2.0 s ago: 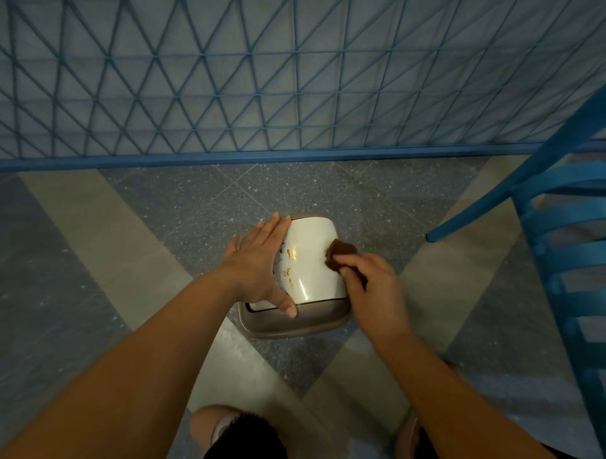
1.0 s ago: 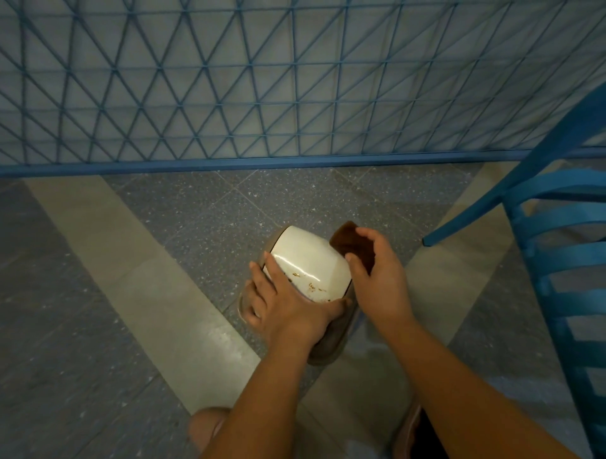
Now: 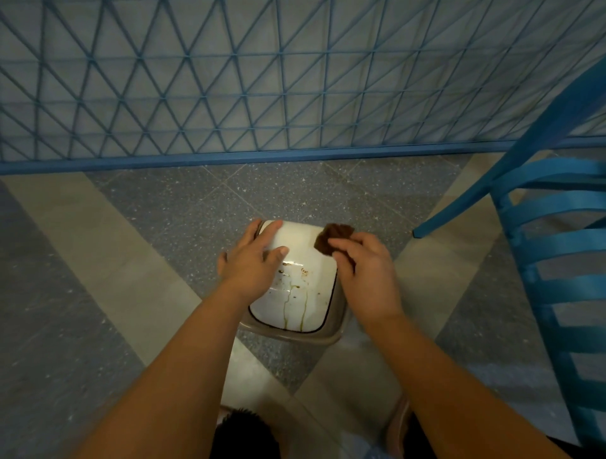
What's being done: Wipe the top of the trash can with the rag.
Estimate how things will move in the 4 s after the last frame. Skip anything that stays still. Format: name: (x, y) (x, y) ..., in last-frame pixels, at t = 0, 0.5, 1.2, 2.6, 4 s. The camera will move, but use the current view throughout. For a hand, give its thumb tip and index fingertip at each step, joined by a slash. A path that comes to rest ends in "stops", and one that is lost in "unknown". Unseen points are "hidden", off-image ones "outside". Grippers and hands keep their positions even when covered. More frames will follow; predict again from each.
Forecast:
small brown trash can with white swing lid: (294, 279) (293, 275) (298, 273) (307, 267) (306, 274)
dark brown rag: (334, 238) (323, 292) (334, 264) (312, 284) (368, 287)
left hand: (282, 245)/(279, 218) (277, 242)/(270, 218) (281, 243)/(271, 219) (258, 258)/(263, 233) (295, 255)/(285, 216)
right hand: (339, 250)/(334, 234) (331, 313)/(322, 301) (340, 287)/(331, 267) (316, 298)/(306, 284) (368, 288)/(369, 264)

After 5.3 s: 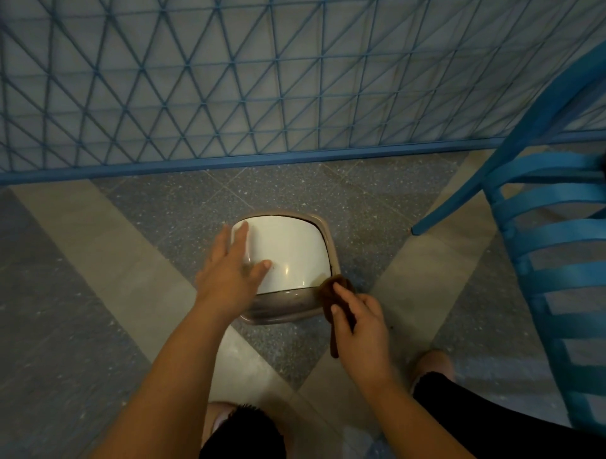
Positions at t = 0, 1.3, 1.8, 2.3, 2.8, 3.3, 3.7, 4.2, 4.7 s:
small brown trash can with white swing lid: (282, 265) (283, 263) (284, 264) (281, 262) (281, 262) (269, 267) (269, 266) (271, 264) (270, 274)
dark brown rag: (336, 301) (252, 272) (266, 278) (253, 268) (270, 234) (264, 245) (256, 207) (258, 207) (318, 248)
left hand: (266, 256)/(242, 220) (269, 293)/(259, 232) (274, 298)/(252, 230) (281, 300)/(217, 228) (281, 288)/(240, 254) (254, 276)/(227, 274) (250, 270)/(215, 260) (250, 266)/(216, 255) (230, 262)/(215, 257)
right hand: (335, 306)/(336, 280) (256, 284)/(245, 265) (274, 291)/(263, 278) (265, 288)/(250, 274) (278, 244)/(265, 230) (273, 255)/(262, 241) (269, 208)/(257, 197) (271, 210)/(259, 202) (316, 242)/(314, 226)

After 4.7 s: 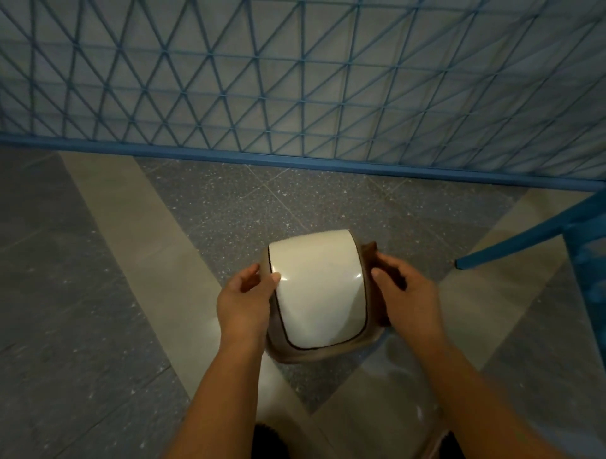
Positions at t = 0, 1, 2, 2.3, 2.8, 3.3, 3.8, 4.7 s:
small brown trash can with white swing lid: (320, 293) (302, 302) (308, 304) (309, 306) (309, 304) (319, 293) (320, 286) (330, 285)
dark brown rag: (377, 274) (331, 247) (352, 260) (361, 258) (347, 255) (365, 253) (353, 245) (376, 315)
left hand: (278, 273)/(262, 264) (338, 313)/(266, 235) (342, 323)/(277, 235) (343, 324)/(277, 235) (345, 322)/(277, 234) (330, 281)/(275, 232) (308, 293)/(287, 231) (298, 299)/(286, 241)
right hand: (376, 268)/(375, 249) (339, 247)/(330, 239) (360, 266)/(352, 256) (370, 261)/(360, 251) (356, 262)/(345, 251) (370, 266)/(364, 246) (362, 266)/(351, 247) (378, 332)/(366, 315)

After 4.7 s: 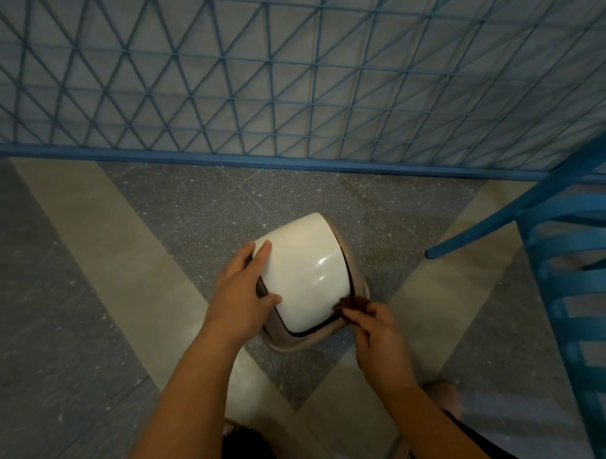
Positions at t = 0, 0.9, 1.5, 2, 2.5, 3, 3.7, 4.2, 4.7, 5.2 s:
small brown trash can with white swing lid: (307, 280) (313, 277) (317, 273) (316, 270) (318, 267) (321, 271) (303, 277) (295, 278) (296, 272) (304, 288)
dark brown rag: (352, 307) (339, 319) (345, 319) (295, 276) (342, 289) (357, 322) (377, 320) (373, 316) (356, 288) (371, 305)
left hand: (277, 296)/(262, 240) (290, 315)/(268, 239) (298, 312)/(272, 239) (290, 303)/(272, 237) (301, 307)/(274, 235) (293, 302)/(250, 226) (269, 288)/(240, 240) (251, 275)/(239, 245) (252, 276)/(250, 233) (263, 273)/(246, 239)
right hand: (355, 323)/(343, 307) (334, 335)/(331, 310) (347, 338)/(335, 315) (302, 288)/(291, 268) (343, 288)/(341, 276) (366, 311)/(363, 290) (393, 307)/(395, 291) (379, 301)/(379, 286) (357, 269)/(347, 273) (376, 286)/(371, 274)

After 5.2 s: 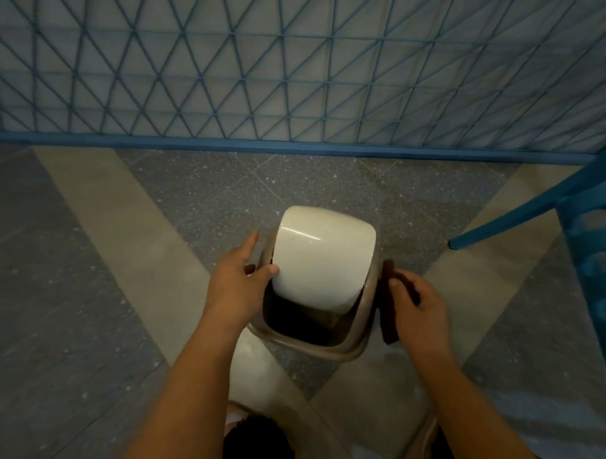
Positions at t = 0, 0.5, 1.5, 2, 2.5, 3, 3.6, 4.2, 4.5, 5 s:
small brown trash can with white swing lid: (317, 279) (304, 290) (298, 294) (305, 302) (311, 289) (311, 291) (311, 278) (316, 274) (315, 272) (317, 262)
dark brown rag: (389, 299) (314, 236) (265, 232) (280, 252) (282, 286) (298, 332) (289, 334) (396, 304) (383, 289) (272, 279)
left hand: (274, 263)/(257, 227) (284, 272)/(267, 235) (262, 322)/(245, 290) (249, 343)/(255, 322) (250, 335)/(255, 328) (253, 331)/(256, 325) (261, 327)/(262, 318) (269, 315)/(266, 304) (268, 318)/(259, 293) (265, 318)/(264, 296)
right hand: (395, 279)/(390, 266) (325, 234)/(321, 218) (286, 248)/(262, 230) (285, 286)/(257, 265) (282, 354)/(253, 319) (299, 386)/(278, 374) (302, 365)/(281, 337) (420, 315)/(407, 283) (398, 298)/(400, 263) (283, 297)/(269, 266)

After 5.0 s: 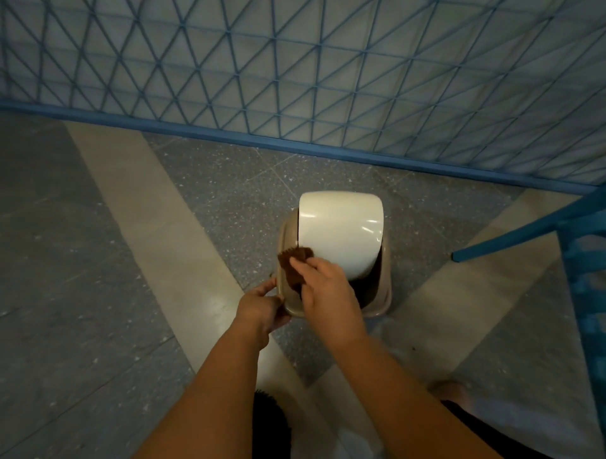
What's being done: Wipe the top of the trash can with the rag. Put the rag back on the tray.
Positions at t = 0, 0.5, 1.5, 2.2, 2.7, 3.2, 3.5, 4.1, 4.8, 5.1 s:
small brown trash can with white swing lid: (336, 254) (336, 262) (335, 252) (341, 246) (346, 238) stops
dark brown rag: (295, 264) (439, 266) (393, 226) (390, 288) (398, 278) (417, 313) (406, 290) (459, 273) outside outside
left hand: (282, 301)/(281, 281) (285, 295)/(279, 279) (290, 296)/(282, 275) (286, 277)/(281, 259) (295, 271)/(291, 252) (294, 266)/(271, 256) (365, 269)/(356, 276) (429, 245)/(424, 231) outside outside
right hand: (304, 281)/(294, 252) (454, 274)/(462, 240) (394, 237)/(395, 215) (393, 306)/(391, 288) (399, 294)/(398, 273) (424, 304)/(420, 284) (430, 265)/(413, 258) (511, 266)/(511, 225) outside outside

